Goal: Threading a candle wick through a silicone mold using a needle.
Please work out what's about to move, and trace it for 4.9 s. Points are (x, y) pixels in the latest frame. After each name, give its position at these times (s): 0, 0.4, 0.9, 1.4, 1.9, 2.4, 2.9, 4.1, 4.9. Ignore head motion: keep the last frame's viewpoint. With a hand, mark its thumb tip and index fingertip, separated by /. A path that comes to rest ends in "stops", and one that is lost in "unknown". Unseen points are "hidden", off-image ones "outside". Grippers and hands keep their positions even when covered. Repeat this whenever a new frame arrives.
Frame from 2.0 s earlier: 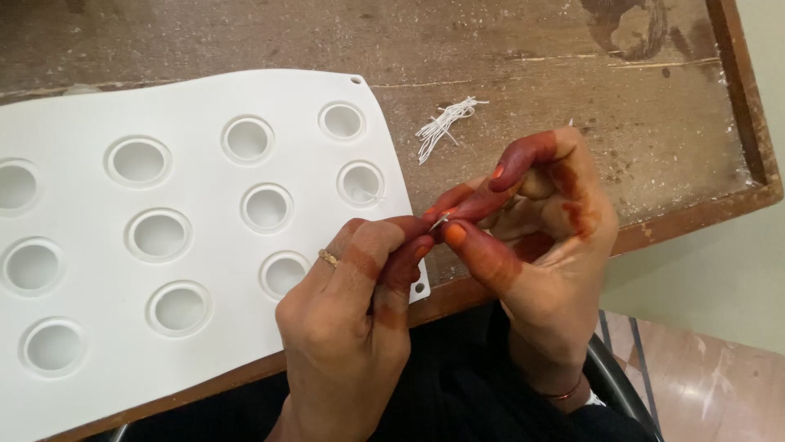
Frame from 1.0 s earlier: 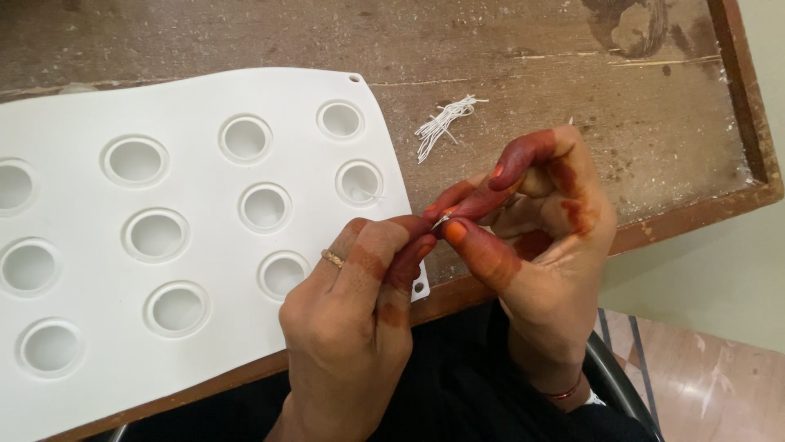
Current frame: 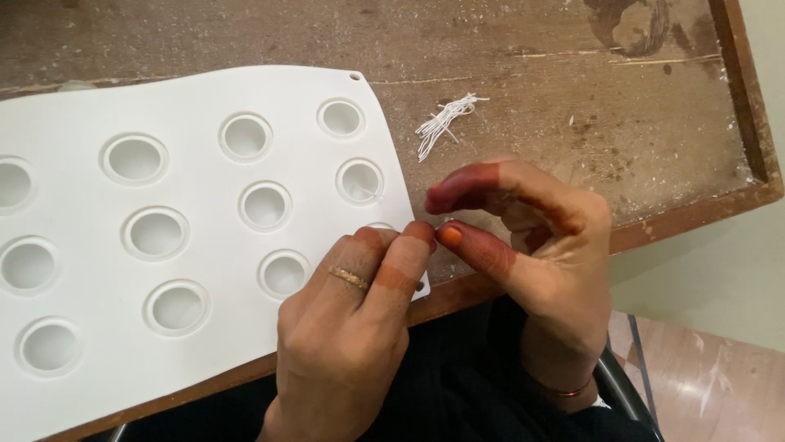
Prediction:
long metal needle: (436, 227) (437, 227) (439, 227) (432, 221) (357, 248) (304, 213) (305, 212) (395, 199) (431, 205)
short white wick strand: (446, 220) (448, 247) (455, 224) (445, 224) (412, 235) (424, 218) (419, 230) (459, 195) (448, 199)
left hand: (400, 252)/(418, 227) (409, 256)/(415, 225) (404, 254)/(413, 227) (389, 245)/(411, 212) (438, 240)/(415, 205) (382, 213)/(367, 225) (380, 214)/(371, 219) (398, 213)/(427, 201) (421, 230)/(416, 211)
right hand: (449, 234)/(451, 189) (462, 231)/(464, 224) (473, 220)/(463, 207) (458, 243)/(445, 193) (432, 242)/(428, 229) (478, 215)/(477, 196) (422, 252)/(426, 206) (471, 200)/(465, 187) (463, 202)/(462, 194)

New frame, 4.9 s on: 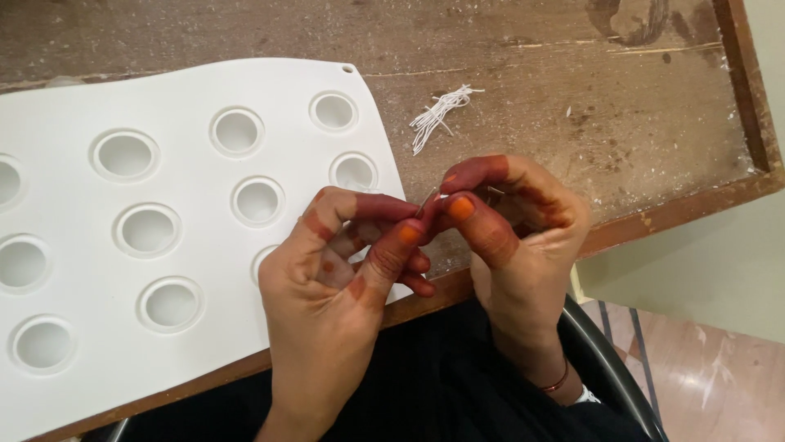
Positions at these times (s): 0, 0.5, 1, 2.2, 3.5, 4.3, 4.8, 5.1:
long metal needle: (424, 204) (419, 200) (419, 206) (421, 205) (410, 229) (414, 225) (420, 223) (418, 215)
left hand: (415, 230)/(410, 210) (412, 227)/(407, 208) (416, 230)/(405, 211) (419, 230)/(405, 211) (410, 237)/(400, 228) (402, 233)/(400, 226) (399, 234)/(402, 226) (406, 233)/(398, 219)
right hand: (458, 200)/(458, 192) (454, 199)/(453, 191) (451, 203)/(454, 191) (450, 202)/(458, 189) (428, 227)/(443, 185) (470, 204)/(474, 183) (438, 237)/(448, 197) (429, 222)/(425, 189)

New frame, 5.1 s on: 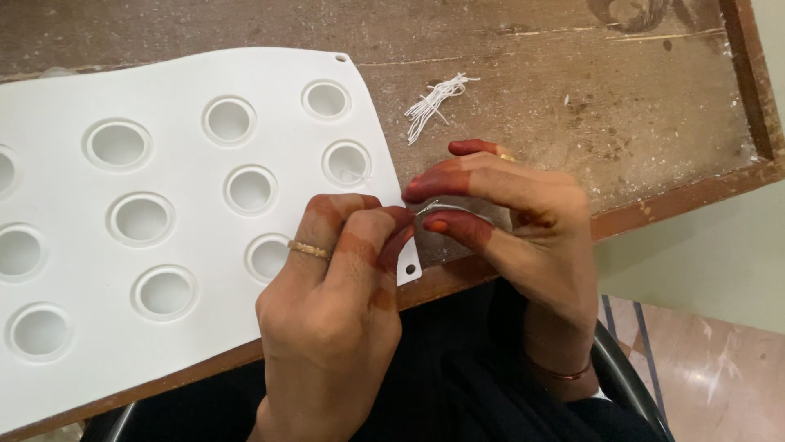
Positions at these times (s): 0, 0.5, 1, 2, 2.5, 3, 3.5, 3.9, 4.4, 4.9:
long metal needle: (415, 216) (353, 214) (354, 232) (339, 226) (349, 220) (377, 223) (387, 197) (410, 206) stops
short white wick strand: (442, 206) (429, 214) (430, 222) (425, 214) (425, 216) (426, 218) (459, 188) (440, 205) (428, 207) (426, 207)
left hand: (403, 233)/(395, 220) (428, 235)/(399, 200) (423, 229)/(397, 214) (419, 228)/(398, 197) (418, 221)/(393, 213) (404, 217)/(399, 242) (396, 215)/(399, 198) (411, 231)/(393, 212) stops
right hand: (427, 222)/(422, 190) (420, 215)/(428, 196) (406, 220)/(423, 203) (424, 215)/(442, 201) (422, 224)/(441, 211) (440, 214)/(444, 191) (474, 189)/(467, 186) (454, 210)/(458, 206) (438, 212)/(451, 214) (438, 211)/(450, 216)

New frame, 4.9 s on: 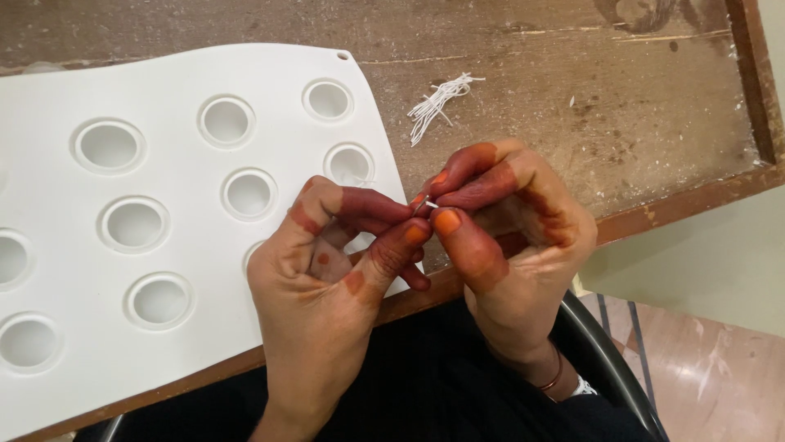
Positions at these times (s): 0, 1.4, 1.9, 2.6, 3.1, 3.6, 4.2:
white silicone mold: (183, 227) (183, 227) (183, 227) (183, 227) (183, 227) (183, 227) (158, 210)
long metal needle: (418, 207) (421, 209) (403, 234) (396, 244) (375, 257) (435, 194) (471, 135)
short white wick strand: (432, 205) (428, 202) (443, 204) (445, 228) (449, 209) (452, 192) (515, 163)
left hand: (416, 228)/(398, 216) (418, 230)/(401, 214) (416, 230)/(398, 217) (424, 238)/(413, 225) (405, 241)/(393, 229) (398, 221)/(381, 186) (390, 131)/(276, 93)
right hand: (444, 210)/(456, 215) (434, 211)/(448, 209) (441, 220)/(435, 175) (471, 227)/(465, 155) (420, 235)/(431, 212) (470, 174)/(479, 164) (548, 154)/(564, 135)

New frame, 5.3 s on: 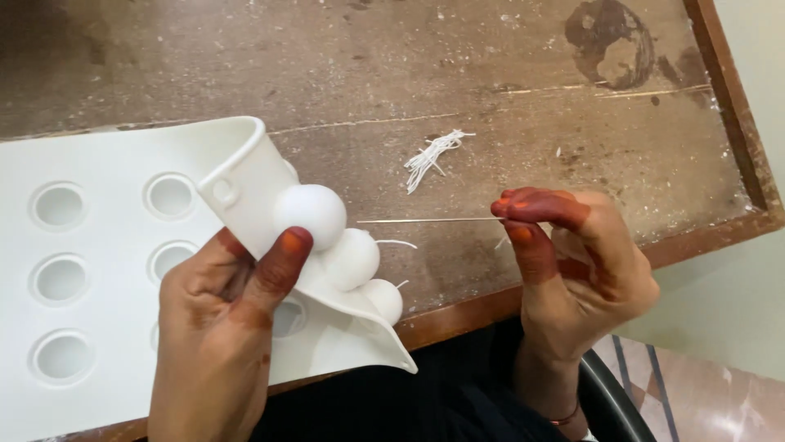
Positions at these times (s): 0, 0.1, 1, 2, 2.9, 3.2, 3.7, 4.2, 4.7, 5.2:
white silicone mold: (159, 264) (160, 263) (166, 270) (167, 271) (168, 274) (171, 273) (170, 274) (169, 275) (174, 276) (185, 279)
long metal needle: (429, 220) (432, 224) (429, 218) (435, 222) (430, 222) (430, 223) (429, 227) (422, 229) (417, 228) (416, 240)
short white wick strand: (502, 242) (501, 242) (486, 244) (495, 242) hidden hidden hidden (477, 257) (465, 257) (470, 256)
left hand: (297, 242)/(310, 211) (289, 239)/(313, 209) (301, 236)/(327, 211) (303, 240)/(329, 218) (320, 249)/(337, 224) (325, 247)/(338, 223) (325, 252)/(339, 225) (331, 256)/(340, 223) (325, 252)/(350, 229) (335, 282)/(344, 257)
right hand: (516, 211)/(528, 201) (511, 204)/(525, 209) (507, 217)/(512, 215) (525, 211)/(530, 214) (514, 203)/(512, 210) (509, 206)/(507, 211) (502, 214)/(504, 215) (490, 219)/(492, 223) (471, 221)/(478, 223) (466, 218)/(471, 217)

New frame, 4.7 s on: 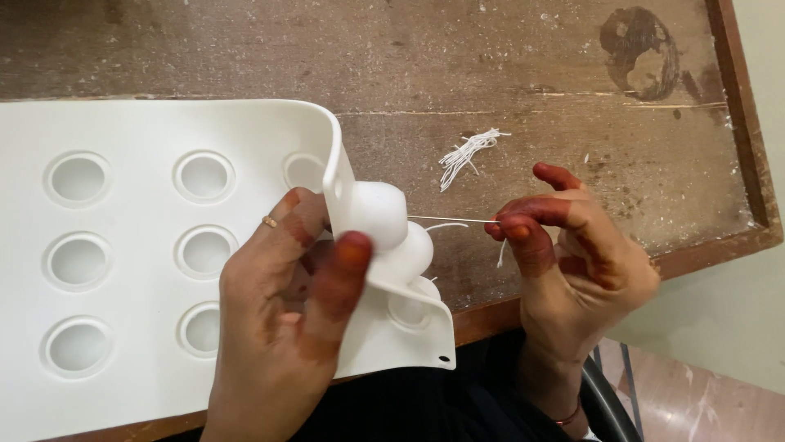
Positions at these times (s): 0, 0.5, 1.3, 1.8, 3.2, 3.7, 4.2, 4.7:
white silicone mold: (196, 254) (207, 259) (211, 259) (216, 256) (231, 254) stops
long metal needle: (451, 219) (446, 231) (429, 237) (359, 253) (424, 192) (417, 193) stops
short white wick strand: (502, 252) (503, 251) (486, 255) (466, 213) hidden hidden hidden hidden
left hand: (361, 239)/(382, 216) (365, 271)/(378, 245) (385, 270)/(378, 239) (400, 256)/(375, 231) (424, 218)/(410, 211) (409, 213)/(395, 215) (398, 214)/(392, 211) (398, 214)/(388, 207)
right hand: (514, 215)/(515, 217) (503, 211)/(506, 210) (485, 215)/(498, 211) (492, 247)/(514, 172) (472, 198)/(488, 173) (469, 194)/(487, 173) stops

